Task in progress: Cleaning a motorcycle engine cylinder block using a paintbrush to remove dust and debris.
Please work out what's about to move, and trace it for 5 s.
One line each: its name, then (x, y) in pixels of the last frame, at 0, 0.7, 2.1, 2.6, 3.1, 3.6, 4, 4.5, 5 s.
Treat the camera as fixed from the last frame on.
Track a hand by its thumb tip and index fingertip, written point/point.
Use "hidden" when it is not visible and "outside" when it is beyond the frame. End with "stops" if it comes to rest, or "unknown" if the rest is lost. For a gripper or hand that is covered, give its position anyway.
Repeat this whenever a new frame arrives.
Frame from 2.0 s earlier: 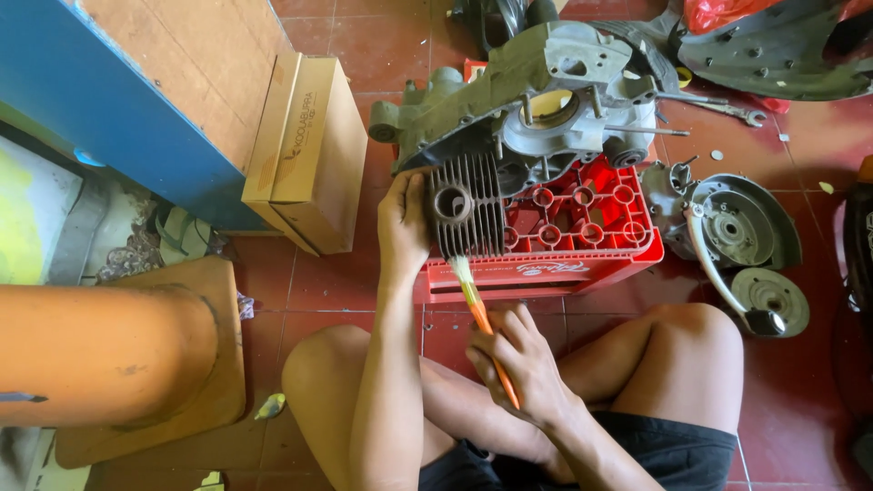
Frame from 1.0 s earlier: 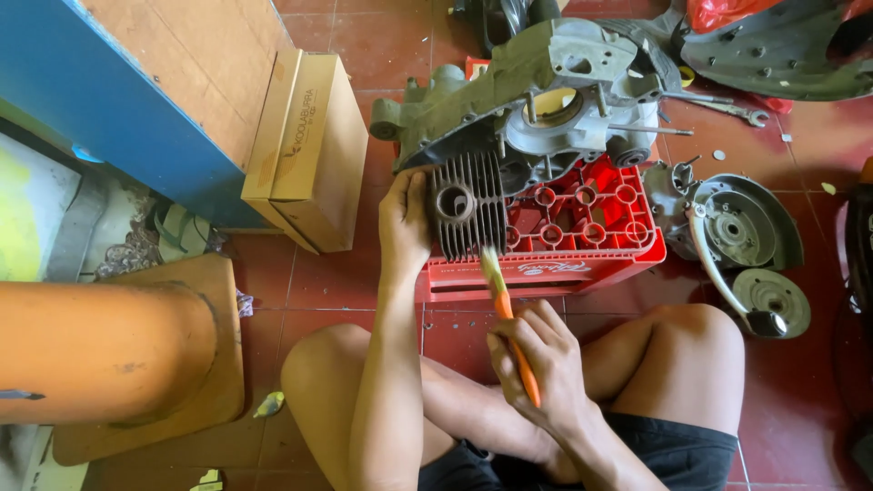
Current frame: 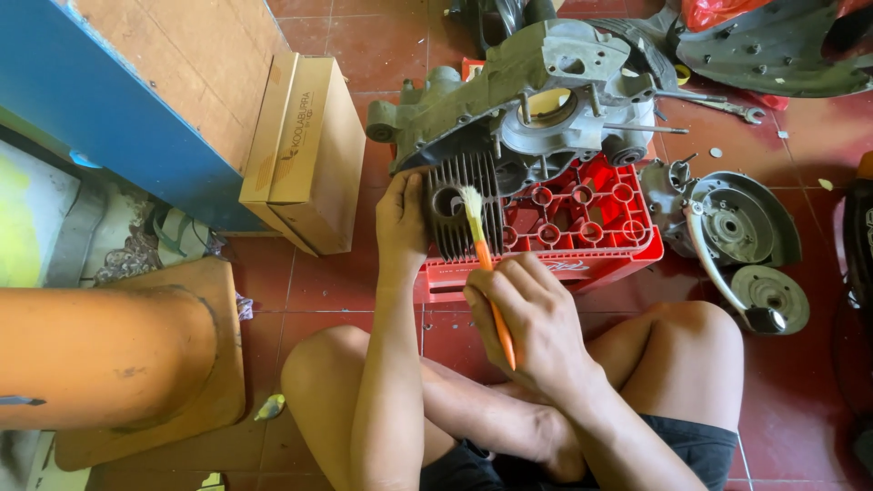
dark finned engine cylinder block: (462, 205) (466, 203) (466, 205) (466, 203) (472, 209) (471, 221) stops
orange-handled paintbrush: (488, 273) (509, 307) (542, 306) (522, 318) (620, 243) (535, 105) (520, 229) (536, 285) (535, 290)
left hand: (416, 178)/(436, 177) (419, 177)/(440, 174) (422, 177)/(442, 173) (422, 176)/(442, 170) (416, 190)/(432, 192) (411, 204)/(430, 202) (414, 202)/(431, 202) stops
right hand: (467, 286)/(466, 286) (493, 323)/(490, 324) (535, 309)/(529, 301) (514, 319)/(504, 318) (616, 257)/(614, 234) (511, 102)/(512, 112) (491, 222)/(493, 217) (516, 295)/(523, 281) (467, 283)/(501, 211)

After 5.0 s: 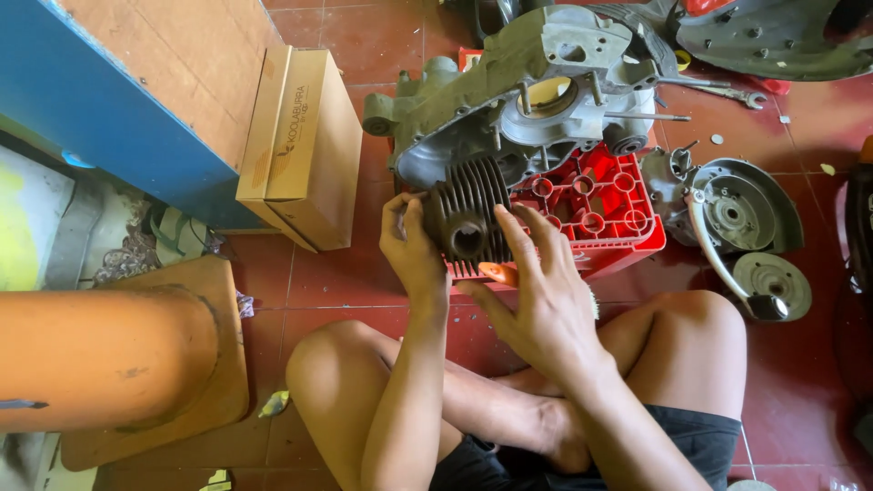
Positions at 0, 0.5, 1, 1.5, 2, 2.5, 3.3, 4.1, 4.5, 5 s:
dark finned engine cylinder block: (469, 217) (482, 221) (489, 226) (484, 222) (476, 224) (473, 227) (466, 230) (474, 226) stops
orange-handled paintbrush: (536, 288) (566, 275) (570, 251) (586, 241) (530, 252) (519, 267) (409, 207) (575, 233) (546, 257) (585, 242)
left hand: (417, 200)/(423, 199) (464, 207)/(450, 209) (513, 202)/(494, 174) (511, 215)/(486, 170) (412, 205)/(454, 175) (402, 206)/(447, 174) (372, 209)/(417, 175) (375, 211)/(433, 180) (378, 210)/(434, 180) (377, 202)/(434, 175)
right hand: (466, 281)/(500, 208) (503, 255)/(536, 206) (533, 242)/(539, 225) (543, 234)/(555, 209) (524, 245)/(517, 240) (510, 280)/(500, 272) (380, 206)/(408, 200) (549, 212)/(565, 222) (534, 252)/(536, 251) (573, 230)/(584, 240)

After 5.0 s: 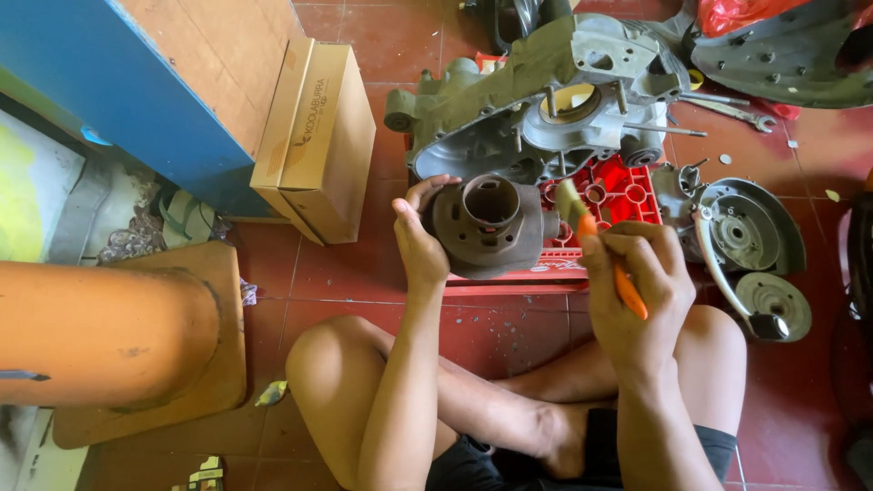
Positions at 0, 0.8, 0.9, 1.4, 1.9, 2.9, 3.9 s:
orange-handled paintbrush: (599, 248) (601, 220) (590, 252) (584, 297) (562, 322) (514, 331) (500, 343)
right hand: (587, 235)/(597, 246) (593, 222)/(596, 215) (579, 251)/(580, 252) (573, 295)/(576, 297) (547, 334)/(551, 318) (501, 345)/(502, 332) (487, 359)/(486, 348)

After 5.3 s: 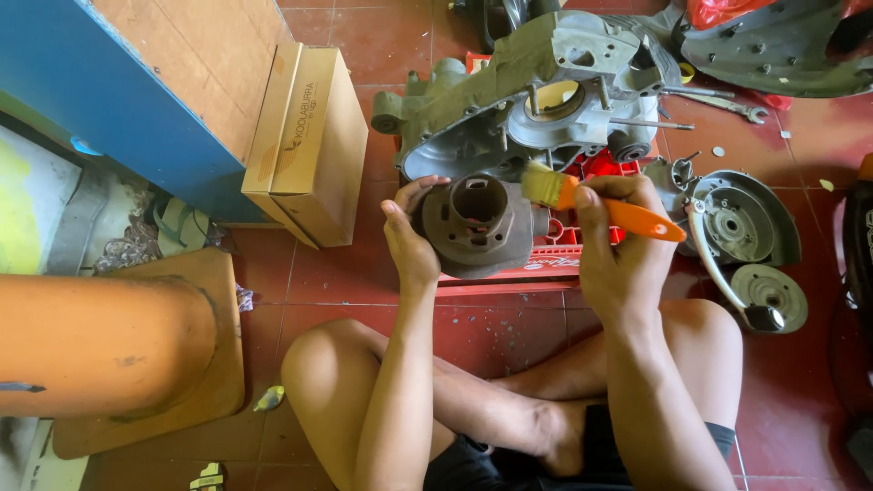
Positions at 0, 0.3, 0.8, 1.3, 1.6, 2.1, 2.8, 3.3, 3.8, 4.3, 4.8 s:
orange-handled paintbrush: (600, 207) (521, 178) (501, 173) (474, 188) (436, 217) (415, 175) (426, 212) (556, 225) (604, 206) (562, 223) (579, 269)
right hand: (581, 192)/(582, 193) (500, 188)/(497, 184) (476, 184)/(484, 178) (457, 198)/(462, 195) (425, 241)/(433, 204) (399, 190)/(417, 178) (421, 237)/(432, 229) (531, 241)/(535, 227) (591, 207)/(591, 207) (545, 223)/(548, 217) (558, 280)/(550, 271)

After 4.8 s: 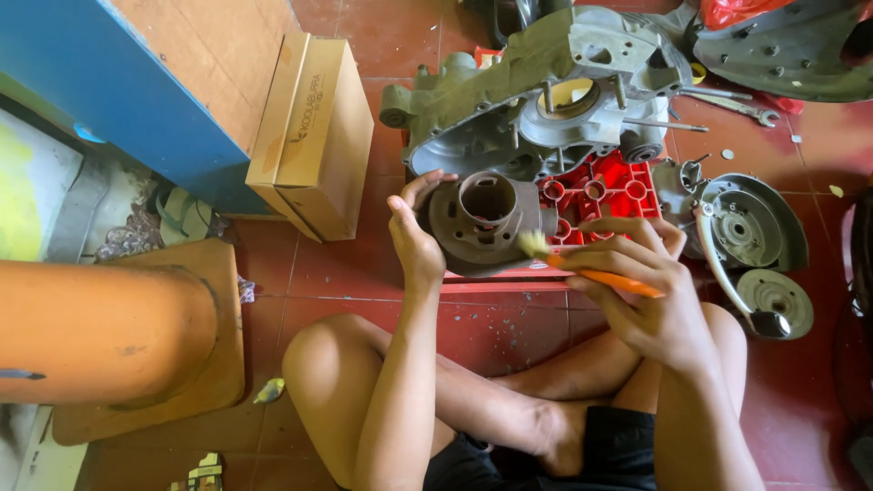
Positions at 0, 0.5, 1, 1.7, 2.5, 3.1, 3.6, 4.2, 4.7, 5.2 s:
dark finned engine cylinder block: (484, 224) (482, 223) (484, 220) (486, 218) (522, 299) (540, 240) (525, 222) (506, 222) (503, 218) (496, 216)
orange-handled paintbrush: (587, 269) (639, 250) (616, 264) (663, 223) (583, 294) (559, 324) (581, 316) (551, 324) (611, 308) (481, 289)
left hand: (389, 195)/(444, 168) (388, 196)/(445, 168) (389, 192)/(445, 164) (537, 212)/(454, 162) (546, 333)/(547, 238) (572, 268)/(534, 197) (548, 229)/(515, 172) (528, 240)/(514, 174) (491, 188)/(489, 159) (417, 172)/(460, 164)
right hand: (565, 279)/(557, 270) (636, 245)/(648, 243) (595, 264)/(610, 256) (647, 211)/(652, 203) (576, 285)/(559, 286) (561, 284)/(551, 291) (540, 284)/(537, 290) (506, 302)/(507, 292) (611, 254)/(573, 256) (459, 283)/(457, 261)

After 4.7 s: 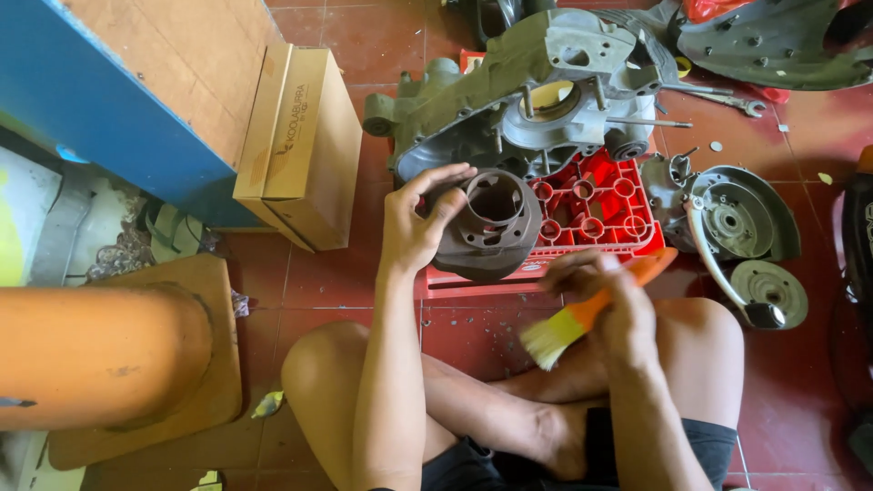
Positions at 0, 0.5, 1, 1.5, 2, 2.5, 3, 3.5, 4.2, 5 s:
orange-handled paintbrush: (597, 308) (465, 296) (591, 278) (546, 311) (501, 321) (522, 289) (529, 294) (525, 304) (580, 286) (610, 264)
left hand: (472, 194)/(469, 166) (399, 181)/(442, 171) (401, 181)/(441, 173) (406, 182)/(442, 174) stops
right hand: (595, 255)/(558, 258) (443, 290)/(440, 269) (572, 262)/(575, 250) (526, 300)/(523, 287) (475, 317)/(472, 302) (502, 277)/(497, 267) (506, 283)/(509, 268) (504, 298)/(512, 285) (564, 274)/(569, 263) (594, 256)/(597, 247)

